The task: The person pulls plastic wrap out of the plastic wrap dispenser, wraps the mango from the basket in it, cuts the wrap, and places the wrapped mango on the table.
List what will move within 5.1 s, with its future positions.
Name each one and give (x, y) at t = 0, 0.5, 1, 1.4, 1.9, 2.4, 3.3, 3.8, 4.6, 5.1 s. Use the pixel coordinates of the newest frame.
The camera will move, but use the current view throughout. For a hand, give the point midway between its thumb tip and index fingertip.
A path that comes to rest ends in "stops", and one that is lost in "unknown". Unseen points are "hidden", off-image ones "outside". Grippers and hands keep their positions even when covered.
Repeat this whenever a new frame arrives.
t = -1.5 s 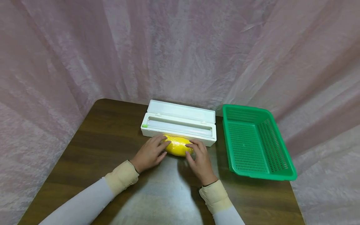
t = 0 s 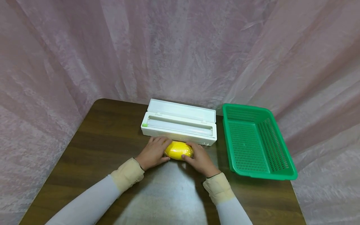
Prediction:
yellow mango in plastic wrap: (178, 151) (179, 154) (178, 161) (179, 160) (180, 156) (178, 156) (179, 156) (181, 155) (187, 152) (186, 153)
left hand: (170, 150) (171, 152) (171, 156) (171, 151) (179, 150) (180, 154) (179, 155) (180, 155) (186, 152) (184, 153)
right hand: (182, 149) (185, 149) (189, 157) (189, 155) (189, 144) (179, 147) (179, 146) (184, 144) (196, 138) (196, 141)

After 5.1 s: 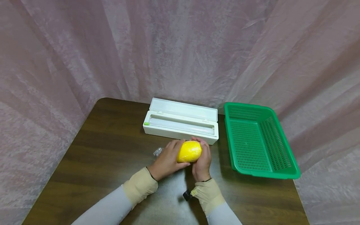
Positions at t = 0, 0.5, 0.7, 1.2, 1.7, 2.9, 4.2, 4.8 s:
yellow mango in plastic wrap: (187, 152) (185, 153) (185, 153) (182, 152) (180, 150) (180, 154) stops
left hand: (186, 152) (183, 152) (183, 153) (180, 148) (176, 141) (168, 143) (171, 147) (168, 143)
right hand: (198, 139) (190, 143) (189, 144) (190, 144) (190, 143) (190, 147) (188, 145) (189, 144)

